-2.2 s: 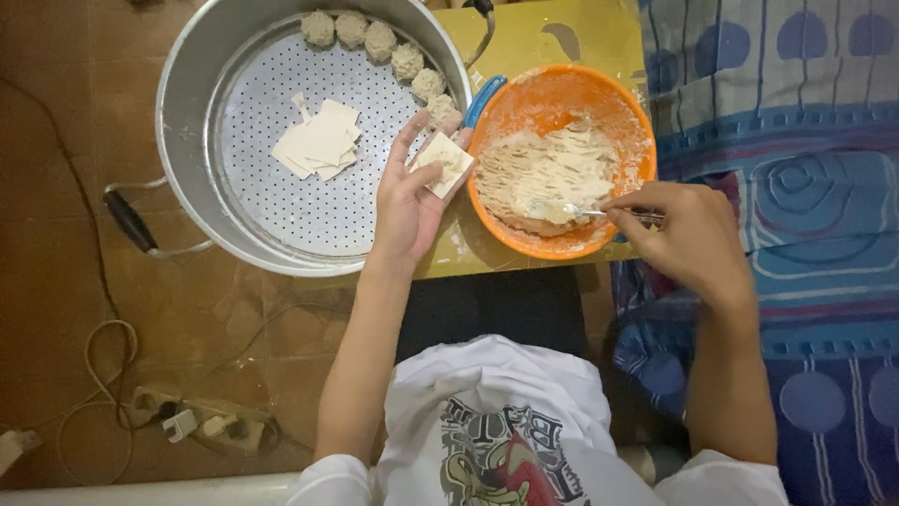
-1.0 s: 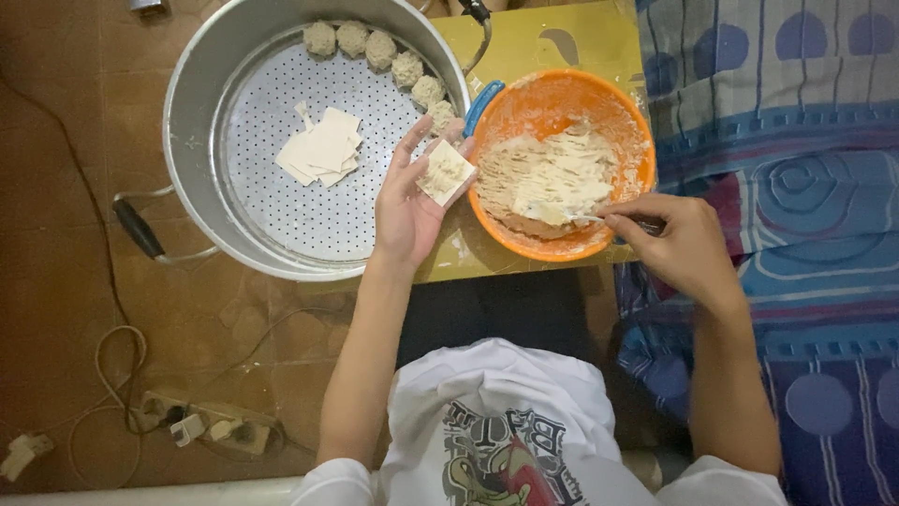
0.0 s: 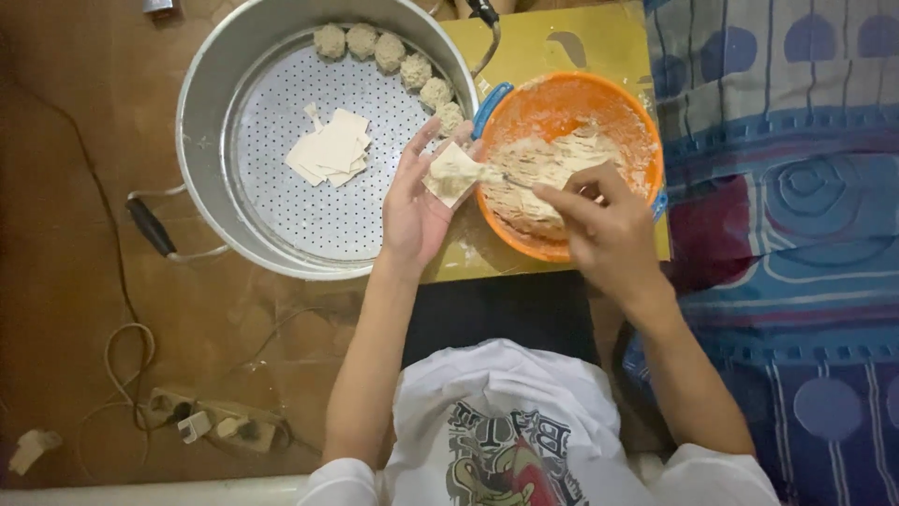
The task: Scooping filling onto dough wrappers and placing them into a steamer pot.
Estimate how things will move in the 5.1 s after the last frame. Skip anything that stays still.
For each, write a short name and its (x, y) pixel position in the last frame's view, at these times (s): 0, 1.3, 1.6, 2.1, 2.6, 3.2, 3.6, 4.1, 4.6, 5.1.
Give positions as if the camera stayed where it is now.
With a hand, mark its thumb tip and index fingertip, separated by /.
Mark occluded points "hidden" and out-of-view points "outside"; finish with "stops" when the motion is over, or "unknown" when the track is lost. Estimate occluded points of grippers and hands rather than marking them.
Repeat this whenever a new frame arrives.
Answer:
metal fork: (525, 186) (531, 198) (554, 192) (542, 195) (546, 192) (611, 184) (601, 224) (587, 218) (590, 216) (601, 188)
left hand: (428, 157)/(435, 119) (429, 158)/(439, 120) (423, 157)/(437, 126) (439, 163)/(463, 136) (444, 163)/(473, 140) (462, 180)/(465, 143) (459, 174)/(459, 138) (457, 171)/(458, 138) (454, 170)/(457, 138) (442, 160)/(458, 135)
right hand: (561, 195)/(535, 187) (570, 220)/(550, 206) (590, 215)/(574, 200) (595, 213)/(561, 201) (599, 206)/(567, 199) (653, 205)/(639, 181) (617, 226)/(627, 221) (601, 220)/(604, 220) (608, 219)/(610, 214) (615, 200)/(613, 196)

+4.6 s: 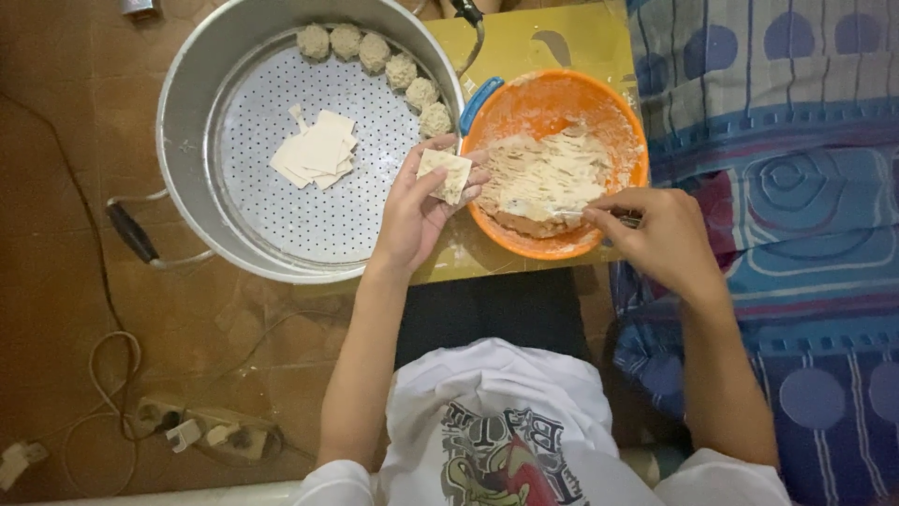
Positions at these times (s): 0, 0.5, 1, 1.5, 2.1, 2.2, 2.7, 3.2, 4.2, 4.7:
metal fork: (579, 212) (589, 184) (518, 183) (535, 182) (550, 170) (560, 174) (517, 186) (499, 205) (517, 194) (630, 209)
square dough wrapper with filling: (444, 176) (443, 174) (442, 174) (437, 172) (427, 166) (423, 163) (422, 162) (427, 164) (432, 166) (428, 160)
left hand: (442, 169)/(445, 136) (429, 159)/(445, 133) (422, 160)/(446, 131) (419, 157)/(440, 131) (407, 152)/(424, 124) (402, 149)/(415, 119) (403, 156)/(417, 117) (408, 159)/(408, 118) (410, 153)/(416, 122) (425, 169)/(412, 121)
right hand: (597, 216)/(598, 210) (603, 196)/(601, 193) (564, 197)/(536, 184) (577, 193)/(557, 181) (585, 185)/(565, 174) (593, 185)/(574, 174) (564, 201)/(539, 189) (539, 216)/(516, 203) (562, 207)/(538, 195) (676, 223)/(668, 198)

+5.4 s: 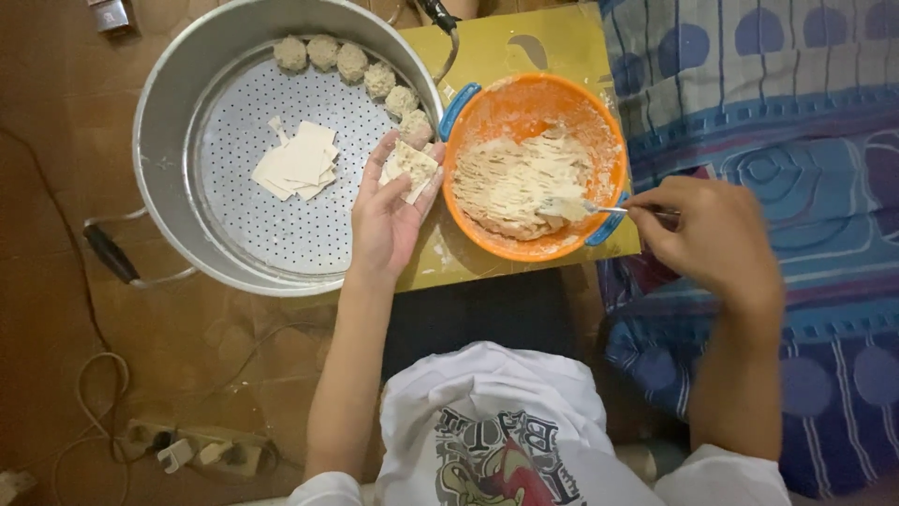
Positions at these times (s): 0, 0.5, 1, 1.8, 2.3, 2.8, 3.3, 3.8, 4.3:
metal fork: (608, 209) (597, 208) (544, 197) (472, 216) (480, 209) (480, 200) (495, 183) (490, 197) (556, 188)
left hand: (409, 185)/(394, 133) (390, 169)/(397, 131) (396, 172)/(403, 134) (412, 176)/(400, 135) (406, 178)/(384, 124) (408, 179)/(386, 123) (405, 176)/(384, 123) (402, 196)/(398, 123) (380, 161)/(384, 136)
right hand: (642, 217)/(640, 201) (629, 214)/(624, 197) (582, 218)/(566, 194) (515, 238)/(484, 220) (525, 233)/(493, 217) (527, 221)/(497, 206) (549, 212)/(511, 190) (538, 214)/(508, 199) (605, 211)/(571, 197)

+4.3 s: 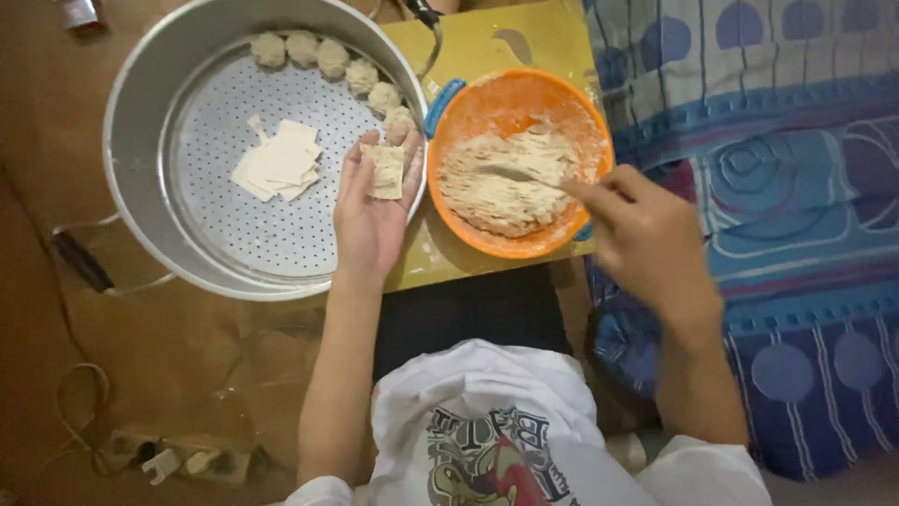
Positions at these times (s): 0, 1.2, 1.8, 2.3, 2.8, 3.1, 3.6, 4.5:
metal fork: (545, 183) (589, 197) (586, 199) (585, 199) (463, 193) (459, 200) (486, 198) (482, 188)
left hand: (366, 159)/(370, 133) (390, 172)/(383, 137) (380, 165)/(388, 135) (370, 164)/(391, 128) (371, 159)/(392, 123) (392, 170)/(387, 127) (373, 162)/(363, 126) (381, 165)/(366, 125)
right hand: (595, 205)/(560, 192) (614, 201)/(615, 183) (608, 202)/(604, 189) (614, 208)/(607, 196) (504, 205)/(471, 195) (504, 215)/(471, 200) (531, 215)/(501, 201) (531, 204)/(498, 190)

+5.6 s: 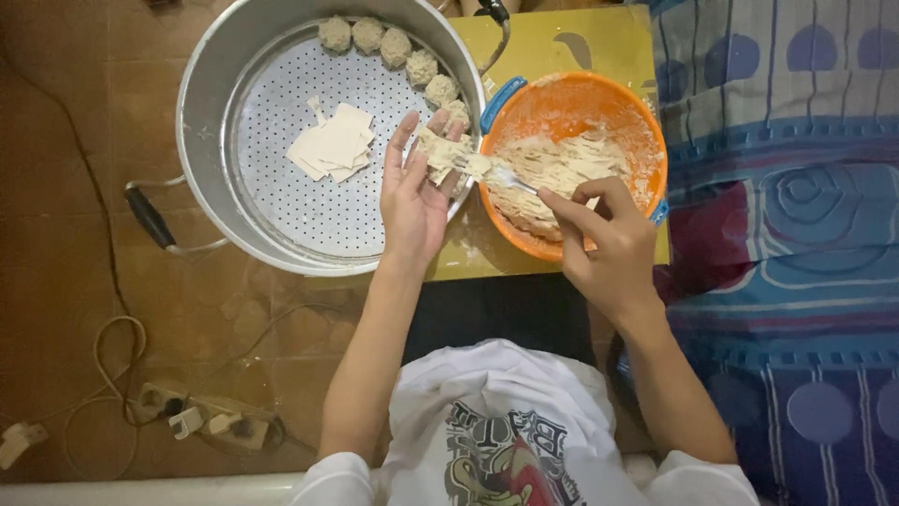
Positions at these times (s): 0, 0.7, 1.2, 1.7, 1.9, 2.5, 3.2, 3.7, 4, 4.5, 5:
metal fork: (523, 184) (534, 173) (611, 172) (628, 209) (611, 203) (603, 196) (546, 175) (499, 187) (501, 187) (506, 184) (511, 186)
left hand: (421, 153)/(413, 114) (426, 154)/(438, 126) (428, 150)/(429, 128) (445, 167)/(431, 122) (444, 160)/(433, 121) (430, 151)/(436, 121) (418, 146)/(437, 119) (423, 148)/(441, 122) (431, 150)/(436, 121) (434, 148)/(434, 123) (420, 147)/(425, 128)
right hand: (565, 206)/(541, 192) (583, 193)/(556, 183) (661, 207)/(640, 178) (649, 215)/(653, 206) (638, 207)/(631, 205) (631, 199)/(622, 192) (572, 197)/(558, 182) (531, 209)/(510, 194) (529, 209)/(510, 194) (537, 207)/(517, 192) (541, 207)/(525, 195)

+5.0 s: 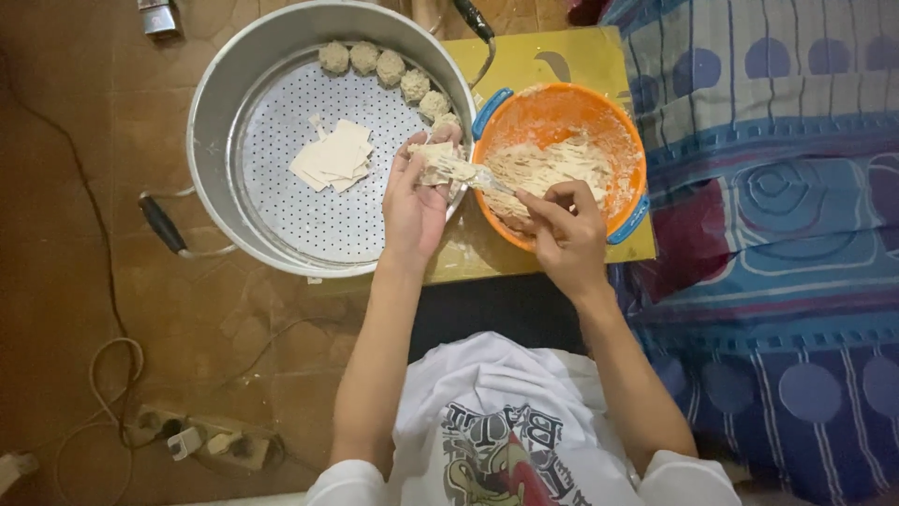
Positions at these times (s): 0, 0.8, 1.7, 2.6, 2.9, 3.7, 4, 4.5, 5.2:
metal fork: (504, 188) (515, 176) (516, 182) (537, 167) (526, 177) (518, 181) (503, 190) (509, 185) (520, 163)
left hand: (417, 155)/(420, 137) (438, 167)/(438, 127) (409, 148)/(416, 129) (404, 150)/(414, 132) (406, 148)/(416, 129) (418, 154)/(409, 135) (423, 155)/(414, 125) (420, 157)/(413, 130) (410, 152)/(427, 125)
right hand: (533, 207)/(518, 196) (555, 191)/(534, 181) (559, 202)/(537, 190) (566, 185)/(552, 170) (554, 198)/(540, 183) (553, 203)/(534, 190) (542, 211)/(518, 195) (548, 204)/(524, 190) (562, 176)/(536, 166)

